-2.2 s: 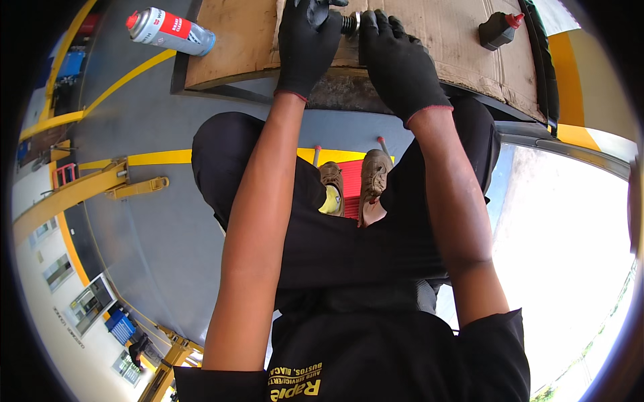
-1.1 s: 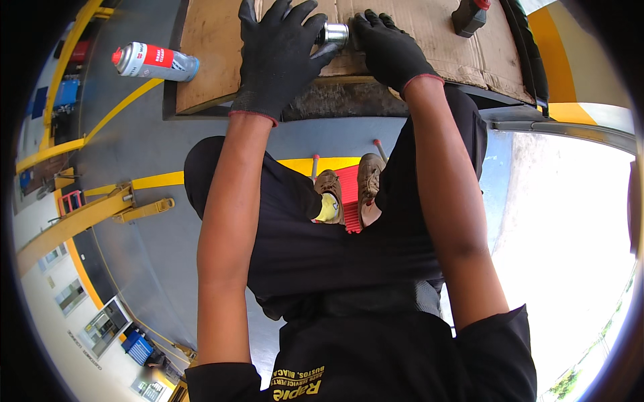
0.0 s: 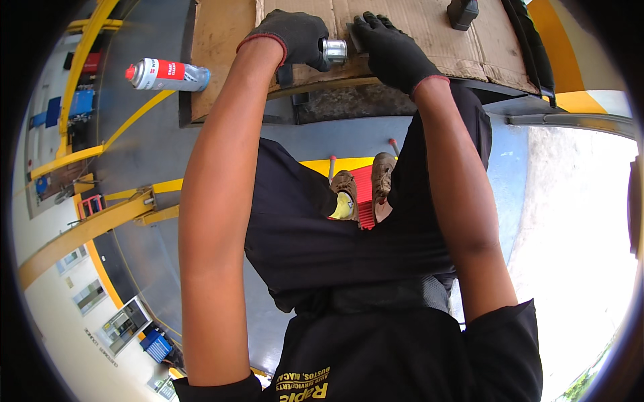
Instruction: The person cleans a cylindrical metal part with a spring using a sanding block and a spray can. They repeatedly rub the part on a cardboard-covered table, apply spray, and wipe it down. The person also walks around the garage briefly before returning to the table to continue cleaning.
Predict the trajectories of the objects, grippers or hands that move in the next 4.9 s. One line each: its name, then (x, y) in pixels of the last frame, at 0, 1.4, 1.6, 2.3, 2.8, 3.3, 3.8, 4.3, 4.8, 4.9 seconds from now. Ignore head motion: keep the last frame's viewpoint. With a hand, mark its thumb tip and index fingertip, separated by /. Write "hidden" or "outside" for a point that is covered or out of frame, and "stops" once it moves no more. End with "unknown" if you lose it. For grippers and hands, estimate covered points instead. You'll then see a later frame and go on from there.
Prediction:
metal part with spring and disc: (325, 50) (326, 42) (327, 45) (330, 45) (338, 40) (331, 43) (338, 39) (331, 44) stops
left hand: (317, 64)/(315, 41) (326, 48)/(315, 33) (323, 52)/(314, 36) (326, 48)/(318, 37) (339, 48)/(330, 29) (331, 56)/(324, 37) (335, 53)/(322, 39) (323, 52)/(311, 45) (329, 53)/(316, 45) (327, 56)/(315, 46)
right hand: (378, 48)/(357, 20) (348, 58)/(336, 32) (345, 62)/(345, 56) (352, 56)/(338, 32) (351, 48)/(350, 41) (349, 56)/(339, 31) (352, 50)/(351, 39) (348, 57)/(339, 31) (356, 50)/(346, 38) (351, 51)/(338, 35)

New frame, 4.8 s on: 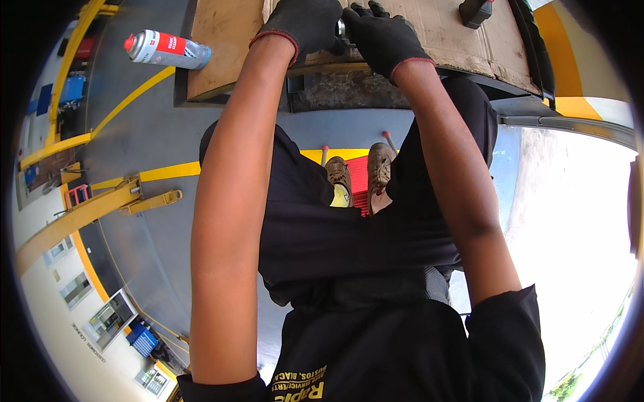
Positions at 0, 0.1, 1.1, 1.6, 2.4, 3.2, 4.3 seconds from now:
left hand: (337, 39)/(324, 29) (334, 41)/(323, 31) (342, 38)/(335, 19) (349, 40)/(335, 20) (339, 40)/(323, 18) (336, 40)/(321, 29) (333, 53)/(327, 31)

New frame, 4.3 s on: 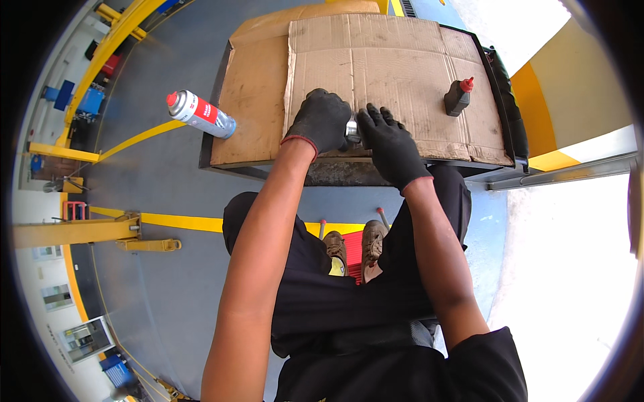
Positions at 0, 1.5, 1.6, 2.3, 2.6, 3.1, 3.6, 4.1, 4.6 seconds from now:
left hand: (339, 140)/(336, 120) (339, 128)/(337, 111) (339, 129)/(337, 112) (338, 128)/(336, 112) (337, 128)/(335, 113) (338, 126)/(339, 113) (337, 117)/(341, 109) (338, 128)/(339, 115) (338, 127)/(342, 112)
right hand: (373, 132)/(367, 112) (361, 133)/(355, 114) (370, 124)/(365, 105) (361, 130)/(357, 115) (358, 131)/(357, 116) (368, 134)/(364, 117) (354, 132)/(355, 118) (357, 127)/(356, 113) (358, 133)/(356, 117)

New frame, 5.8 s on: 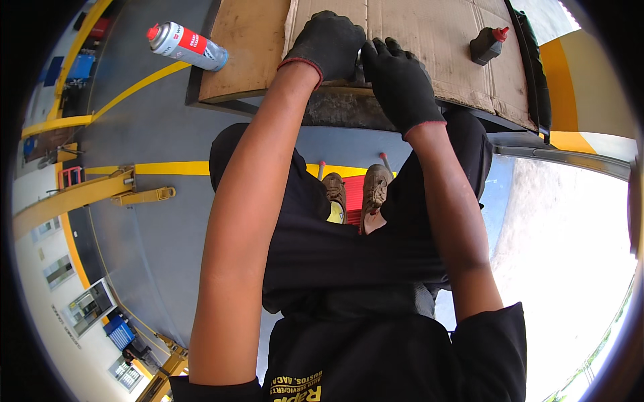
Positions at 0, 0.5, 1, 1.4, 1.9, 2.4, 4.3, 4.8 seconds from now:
metal part with spring and disc: (359, 62) (361, 57) (350, 56) (349, 59) (341, 57) stops
small dark bottle with red nozzle: (487, 45) (487, 45) (487, 45) (487, 45) (479, 39) (396, 11) (376, 21) (373, 21)
left hand: (346, 56)/(351, 44) (349, 61)/(347, 41) (362, 17)/(351, 14) (335, 17)/(331, 28) (319, 21)/(333, 17) (310, 26)/(325, 16) (305, 20)/(322, 12) (322, 22)/(324, 13)
right hand: (372, 62)/(372, 47) (393, 63)/(386, 40) (423, 38)/(437, 27) (501, 74)/(466, 40) (491, 43)/(481, 32) (393, 21)/(390, 21) (387, 45)/(389, 46) (388, 45)/(390, 47)

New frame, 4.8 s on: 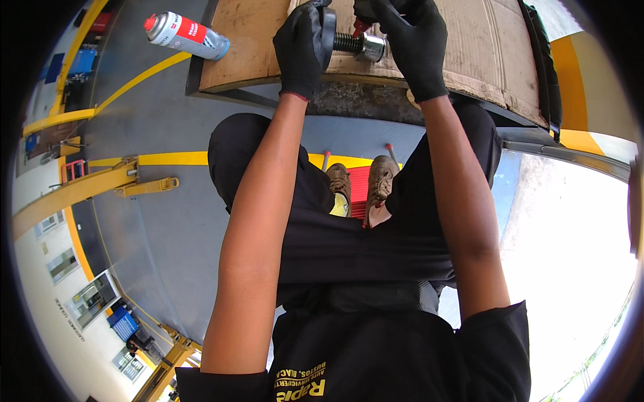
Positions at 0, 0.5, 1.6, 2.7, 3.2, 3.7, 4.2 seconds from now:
metal part with spring and disc: (347, 43) (345, 43) (362, 38) (347, 32) (336, 32) (349, 29) (359, 25)
small dark bottle with red nozzle: (378, 9) (374, 8) (474, 30) (479, 23) stops
left hand: (324, 10)/(327, 1) (322, 11)/(324, 2) (364, 35)/(337, 1) (330, 12)/(326, 3) (317, 20)/(318, 17) (325, 13)/(327, 11) (329, 9)/(334, 15)
right hand: (394, 35)/(396, 37) (390, 36)/(392, 38) (463, 34)/(468, 25) (363, 38)/(369, 24) (354, 42)/(350, 17) (369, 32)/(366, 10) (380, 31)/(382, 16)

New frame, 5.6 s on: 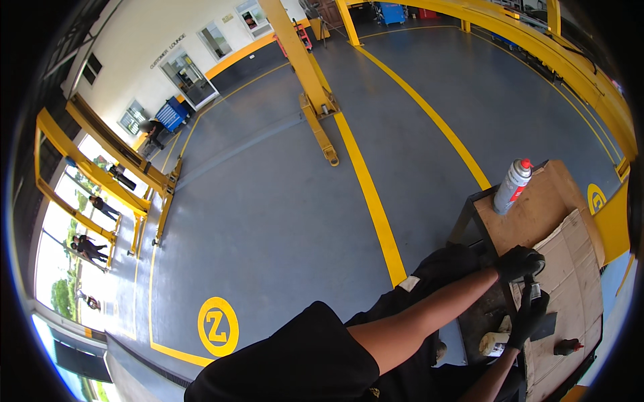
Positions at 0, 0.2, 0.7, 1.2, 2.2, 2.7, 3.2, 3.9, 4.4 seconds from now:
left hand: (536, 267)/(539, 260) (534, 268)/(537, 262) (526, 259)/(529, 253) (529, 258)/(531, 254) (529, 260)/(532, 256) (533, 258)/(534, 256) (536, 268)/(537, 261) stops
right hand: (527, 291)/(537, 287) (521, 290)/(537, 283) (521, 282)/(535, 278) (514, 286)/(532, 284) (521, 284)/(530, 288) (528, 284)/(519, 296) (528, 288)/(533, 287) (529, 288)/(528, 292) (522, 294)/(529, 291)

